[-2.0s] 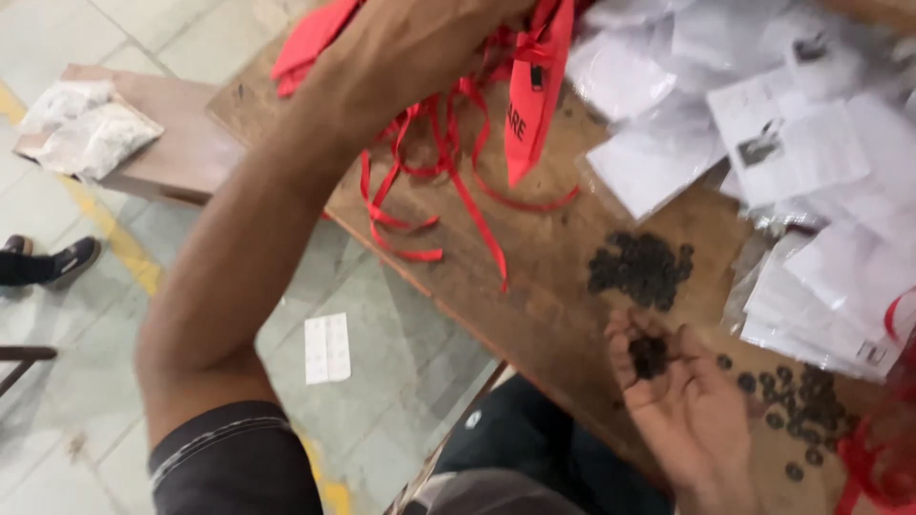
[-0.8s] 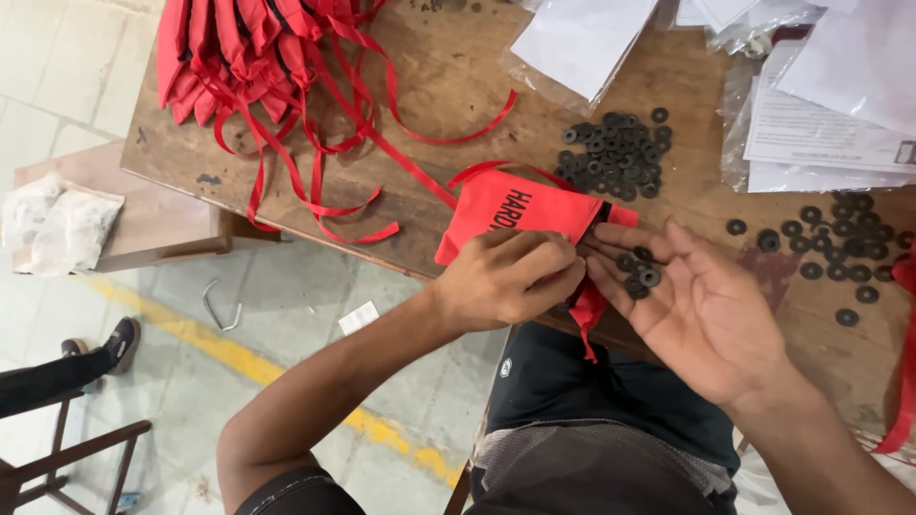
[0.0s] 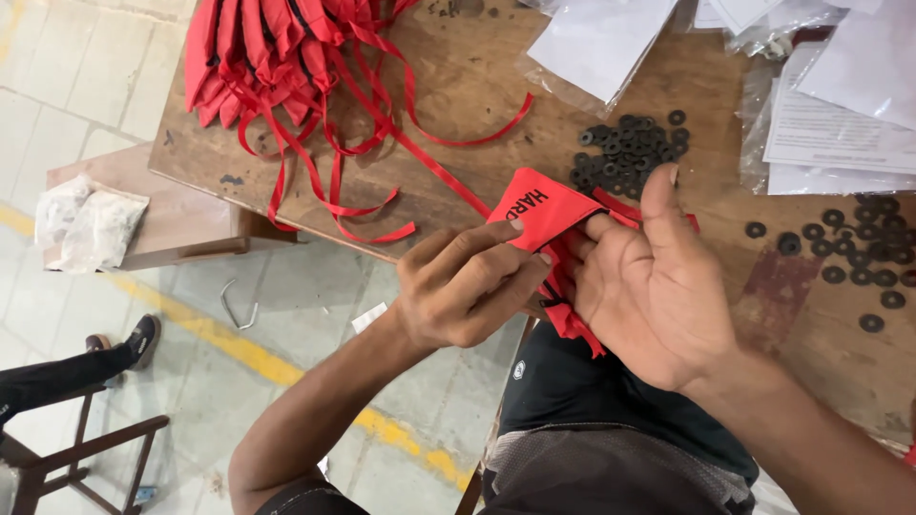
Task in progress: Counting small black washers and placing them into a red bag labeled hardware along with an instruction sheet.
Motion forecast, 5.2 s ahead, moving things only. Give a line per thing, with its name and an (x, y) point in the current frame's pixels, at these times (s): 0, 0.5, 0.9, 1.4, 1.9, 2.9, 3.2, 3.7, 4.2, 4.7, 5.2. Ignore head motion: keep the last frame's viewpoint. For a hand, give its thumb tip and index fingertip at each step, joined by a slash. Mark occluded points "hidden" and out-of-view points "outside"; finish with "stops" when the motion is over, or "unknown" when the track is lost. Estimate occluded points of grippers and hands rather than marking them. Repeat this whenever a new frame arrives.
red HARDWARE zipper bag: (551, 215) (563, 230) (538, 226) (523, 224) stops
clear plastic packets with instruction sheet: hidden hidden outside outside (749, 159) (714, 254) (738, 325) (717, 363) (722, 355) (792, 324) (762, 337)
left hand: (553, 293)/(539, 258) (528, 269)/(553, 245) (509, 268)/(535, 240) (502, 263)/(525, 237) (638, 199)/(645, 173) (653, 261)/(648, 200) (662, 310)/(678, 285) (654, 355)/(670, 332) (670, 321)/(677, 293) (663, 315)/(667, 276) (684, 312)/(716, 285)
right hand: (676, 168)/(521, 202) (728, 115)/(786, 16) outside outside (814, 181)/(803, 148) (789, 283)/(774, 199) (797, 279)/(783, 251) (751, 422)/(778, 291) (771, 392)/(761, 276) outside/(890, 261) (806, 284)/(798, 275)

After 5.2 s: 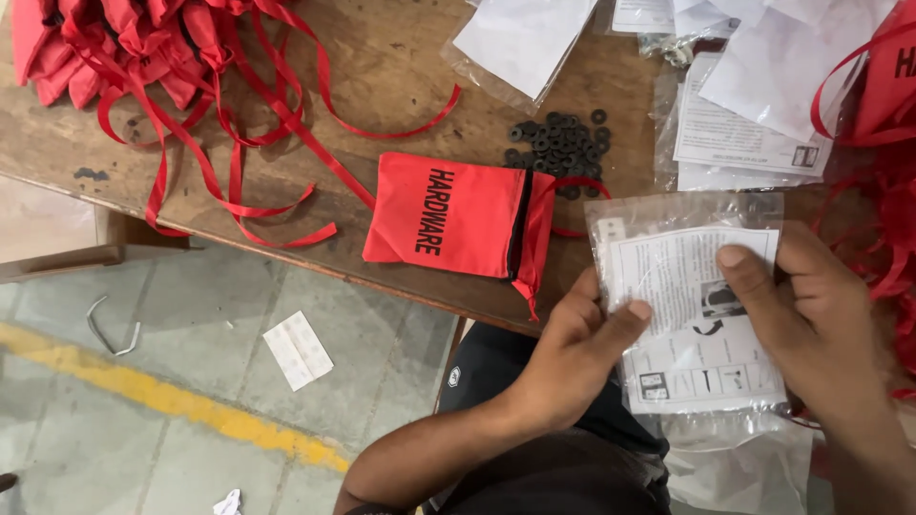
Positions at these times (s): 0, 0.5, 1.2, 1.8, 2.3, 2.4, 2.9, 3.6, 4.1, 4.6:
red HARDWARE zipper bag: (458, 219) (458, 219) (458, 219) (458, 219) (458, 219) (458, 219) (458, 219) (462, 217) (458, 205) (446, 200)
clear plastic packets with instruction sheet: (690, 315) (688, 296) (693, 302) (685, 352) (656, 356) (651, 337) (669, 346) (706, 283) (581, 227) (550, 241)
left hand: (623, 295)/(647, 268) (645, 303)/(643, 262) (648, 301)/(650, 257) (620, 347)/(655, 345) (611, 348)/(629, 337) (615, 339)/(628, 297) (645, 329)/(620, 310) (585, 444)/(614, 419) (510, 221)/(501, 216) (501, 221)/(497, 218)
right hand: (725, 263)/(715, 255) (703, 300)/(717, 260) (718, 311)/(719, 271) (758, 332)/(747, 334) (707, 378)/(673, 310) (705, 379)/(670, 316) (655, 382)/(638, 301) (718, 270)/(705, 241) (587, 217)/(588, 170) (554, 237)/(548, 195)

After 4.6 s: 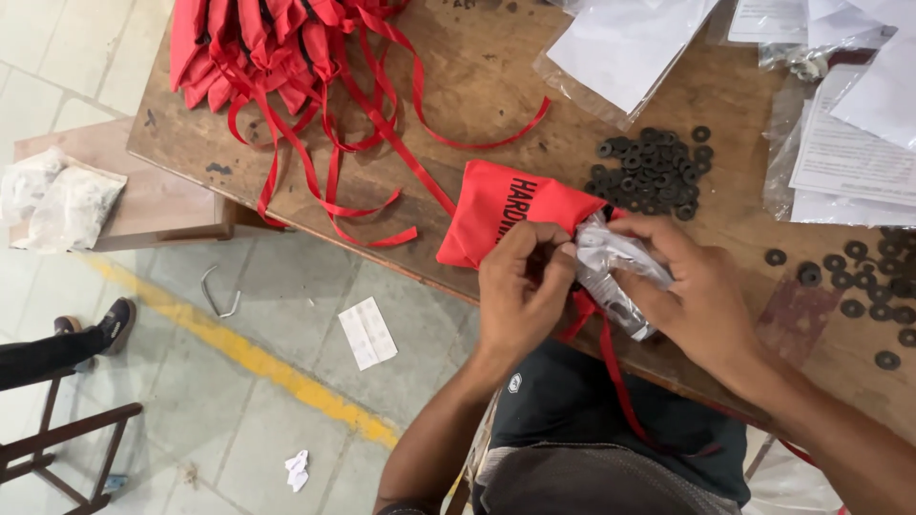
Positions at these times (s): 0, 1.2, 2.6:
red HARDWARE zipper bag: (518, 217) (519, 219) (553, 230)
left hand: (567, 247)/(563, 243) (578, 260)/(573, 251) (528, 269)/(541, 246)
right hand: (622, 268)/(621, 225) (602, 275)/(598, 238) (556, 339)/(554, 304)

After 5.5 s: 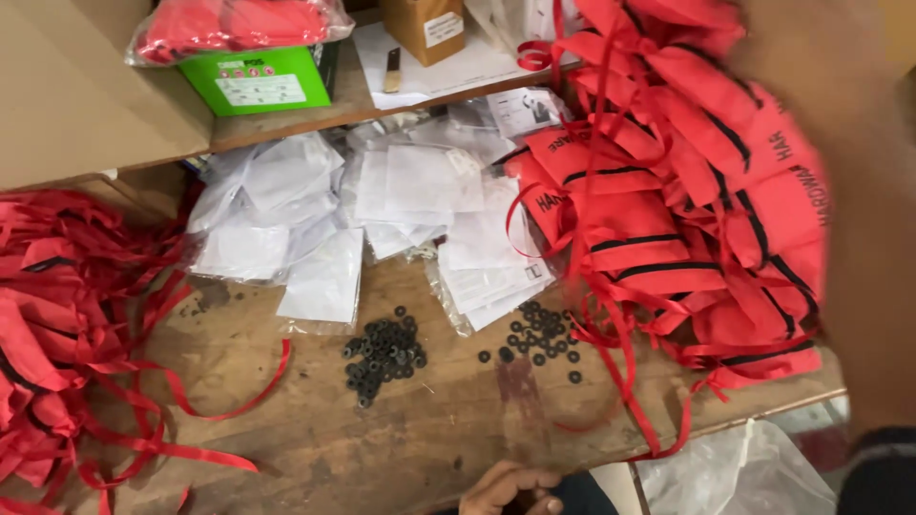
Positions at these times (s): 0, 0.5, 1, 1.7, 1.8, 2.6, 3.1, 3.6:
small black washer: hidden hidden (398, 393) (427, 468) (416, 467) hidden hidden hidden
small black washer: hidden hidden hidden hidden hidden (365, 401) (364, 409) (375, 467)
left hand: (557, 497)/(552, 482) (487, 502)/(484, 479) (363, 511)/(366, 472) (345, 494)/(377, 443) (337, 492)/(381, 439) (324, 505)/(372, 445) (324, 509)/(374, 444) (319, 512)/(375, 441)

